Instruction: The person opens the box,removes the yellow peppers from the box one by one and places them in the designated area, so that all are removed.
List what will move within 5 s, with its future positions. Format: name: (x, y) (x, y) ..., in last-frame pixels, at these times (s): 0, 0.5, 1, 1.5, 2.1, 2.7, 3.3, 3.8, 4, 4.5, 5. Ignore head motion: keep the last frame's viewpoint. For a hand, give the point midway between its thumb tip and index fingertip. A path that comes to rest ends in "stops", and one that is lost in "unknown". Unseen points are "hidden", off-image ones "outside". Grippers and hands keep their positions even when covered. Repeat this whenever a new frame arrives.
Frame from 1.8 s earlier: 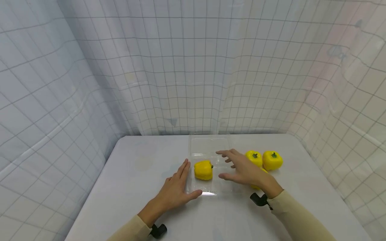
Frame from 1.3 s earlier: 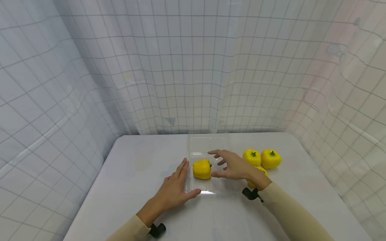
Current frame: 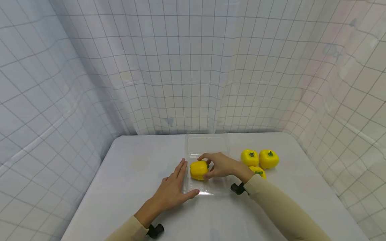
yellow bell pepper: (199, 170) (199, 170) (199, 171) (199, 172) (202, 171) (205, 168) (208, 166) (211, 165) (212, 164) (216, 162) (220, 161)
right hand: (194, 169) (194, 169) (194, 170) (194, 171) (197, 170) (200, 167) (203, 165) (205, 164) (206, 163) (210, 160) (214, 159)

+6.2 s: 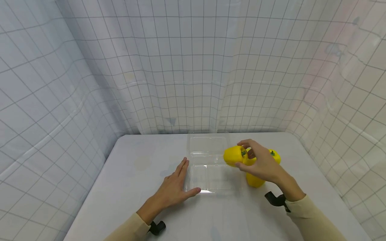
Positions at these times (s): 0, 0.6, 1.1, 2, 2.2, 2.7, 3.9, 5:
yellow bell pepper: (235, 156) (242, 155) (249, 156) (260, 155) (262, 156) (268, 157) (274, 160) (278, 166)
right hand: (231, 155) (238, 155) (243, 154) (253, 154) (256, 154) (261, 156) (267, 159) (270, 165)

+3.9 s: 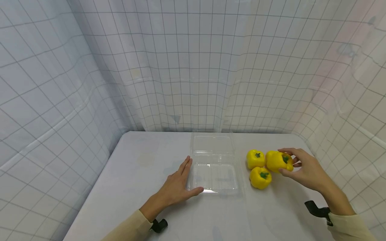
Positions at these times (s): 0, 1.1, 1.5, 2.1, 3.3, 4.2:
yellow bell pepper: (279, 162) (283, 168) (283, 172) (283, 175) (282, 178) (281, 179)
right hand: (272, 161) (274, 167) (274, 171) (273, 175) (271, 179) (272, 173)

